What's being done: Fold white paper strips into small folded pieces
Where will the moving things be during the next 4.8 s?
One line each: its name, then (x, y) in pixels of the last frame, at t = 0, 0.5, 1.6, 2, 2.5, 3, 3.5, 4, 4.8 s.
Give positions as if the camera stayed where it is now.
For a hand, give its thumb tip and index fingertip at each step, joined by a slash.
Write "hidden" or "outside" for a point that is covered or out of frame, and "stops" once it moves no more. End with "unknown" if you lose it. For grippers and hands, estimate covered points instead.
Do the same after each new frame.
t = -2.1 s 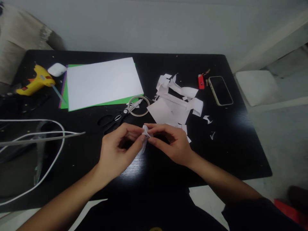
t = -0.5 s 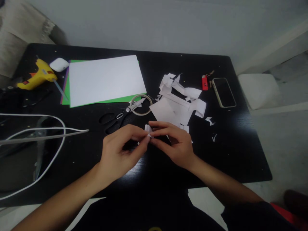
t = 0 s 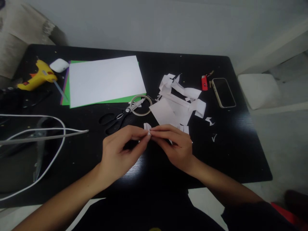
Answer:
folded white paper strip: (148, 130) (148, 131) (148, 132) (147, 133) (148, 138) (149, 138) (149, 136) stops
left hand: (147, 137)/(148, 135) (147, 139)/(149, 135) (147, 138)/(149, 139) (146, 137)/(147, 140) (146, 138)/(146, 141) (148, 138)/(147, 142) (148, 139)/(149, 143) (148, 140)/(150, 143) (146, 135)/(144, 127)
right hand: (154, 136)/(148, 134) (154, 136)/(149, 134) (149, 142)/(152, 136) (149, 142)/(151, 136) (151, 140)/(150, 137) (154, 139)/(149, 137) (154, 138)/(149, 137) (154, 139)/(150, 137) (152, 140)/(150, 139)

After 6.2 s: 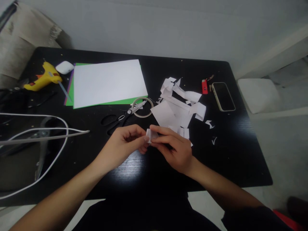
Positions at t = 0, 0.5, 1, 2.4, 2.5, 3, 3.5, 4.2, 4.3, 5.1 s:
folded white paper strip: (150, 135) (148, 138) (148, 142) (150, 137) (150, 137) (150, 137) (150, 136) (150, 137) (150, 135) (151, 132)
right hand: (154, 143)/(151, 142) (153, 144)/(150, 144) (152, 144)/(151, 143) (154, 141)/(153, 140) (154, 140)/(153, 139) (154, 140)/(153, 139) (154, 140)/(153, 139) (153, 139)/(153, 139) (154, 139)/(153, 139) (155, 138)/(155, 137)

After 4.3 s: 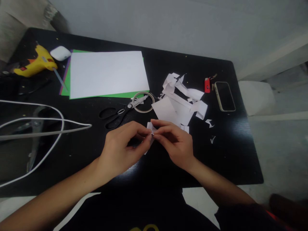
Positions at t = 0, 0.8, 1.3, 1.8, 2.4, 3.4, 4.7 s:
left hand: (150, 136)/(150, 135) (150, 138)/(153, 136) (148, 142)/(156, 136) (150, 140)/(157, 138) (149, 140)/(161, 137) (149, 140)/(154, 137) (148, 136)/(151, 133)

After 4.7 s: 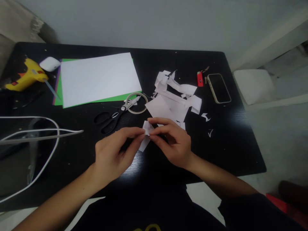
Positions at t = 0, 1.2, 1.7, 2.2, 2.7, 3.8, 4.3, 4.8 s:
left hand: (141, 137)/(144, 133) (143, 137)/(147, 139) (144, 138)/(147, 139) (142, 136)/(145, 135) (142, 138)/(145, 138) (142, 139)/(145, 139) (140, 138)/(145, 136) (143, 131)/(144, 123)

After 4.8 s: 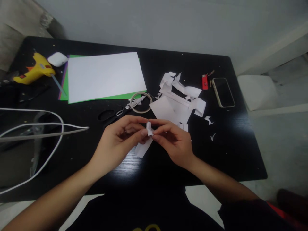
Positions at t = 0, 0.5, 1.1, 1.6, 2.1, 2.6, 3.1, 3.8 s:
folded white paper strip: (147, 139) (146, 146) (156, 146) (161, 146) (160, 148) (157, 139) (156, 138) (155, 135)
left hand: (148, 130)/(149, 122) (148, 128)/(143, 127) (147, 132)/(146, 130) (147, 139)/(151, 137) (148, 139)/(152, 137) (147, 139)/(151, 138) (146, 142)/(155, 139) (145, 142)/(157, 137)
right hand: (152, 137)/(153, 135) (153, 135)/(154, 134) (154, 131)/(153, 128) (156, 133)/(155, 131) (155, 135)/(153, 132) (156, 132)/(155, 130) (154, 132)/(153, 130) (154, 133)/(156, 129)

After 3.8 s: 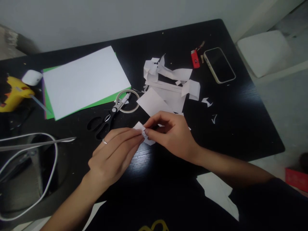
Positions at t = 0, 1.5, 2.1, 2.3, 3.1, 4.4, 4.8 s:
folded white paper strip: (144, 134) (144, 133) (141, 134) (143, 135) (150, 140) (145, 146) (145, 146)
left hand: (138, 143)/(146, 137) (139, 143)/(146, 138) (135, 138)/(137, 133) (132, 135)/(133, 132) (136, 133)/(142, 126) (141, 130)/(136, 128) (133, 130)/(140, 131)
right hand: (143, 132)/(144, 129) (142, 132)/(144, 127) (141, 132)/(141, 128) (141, 133)/(139, 126) (139, 134)/(145, 123) (138, 133)/(142, 127) (145, 125)/(142, 126)

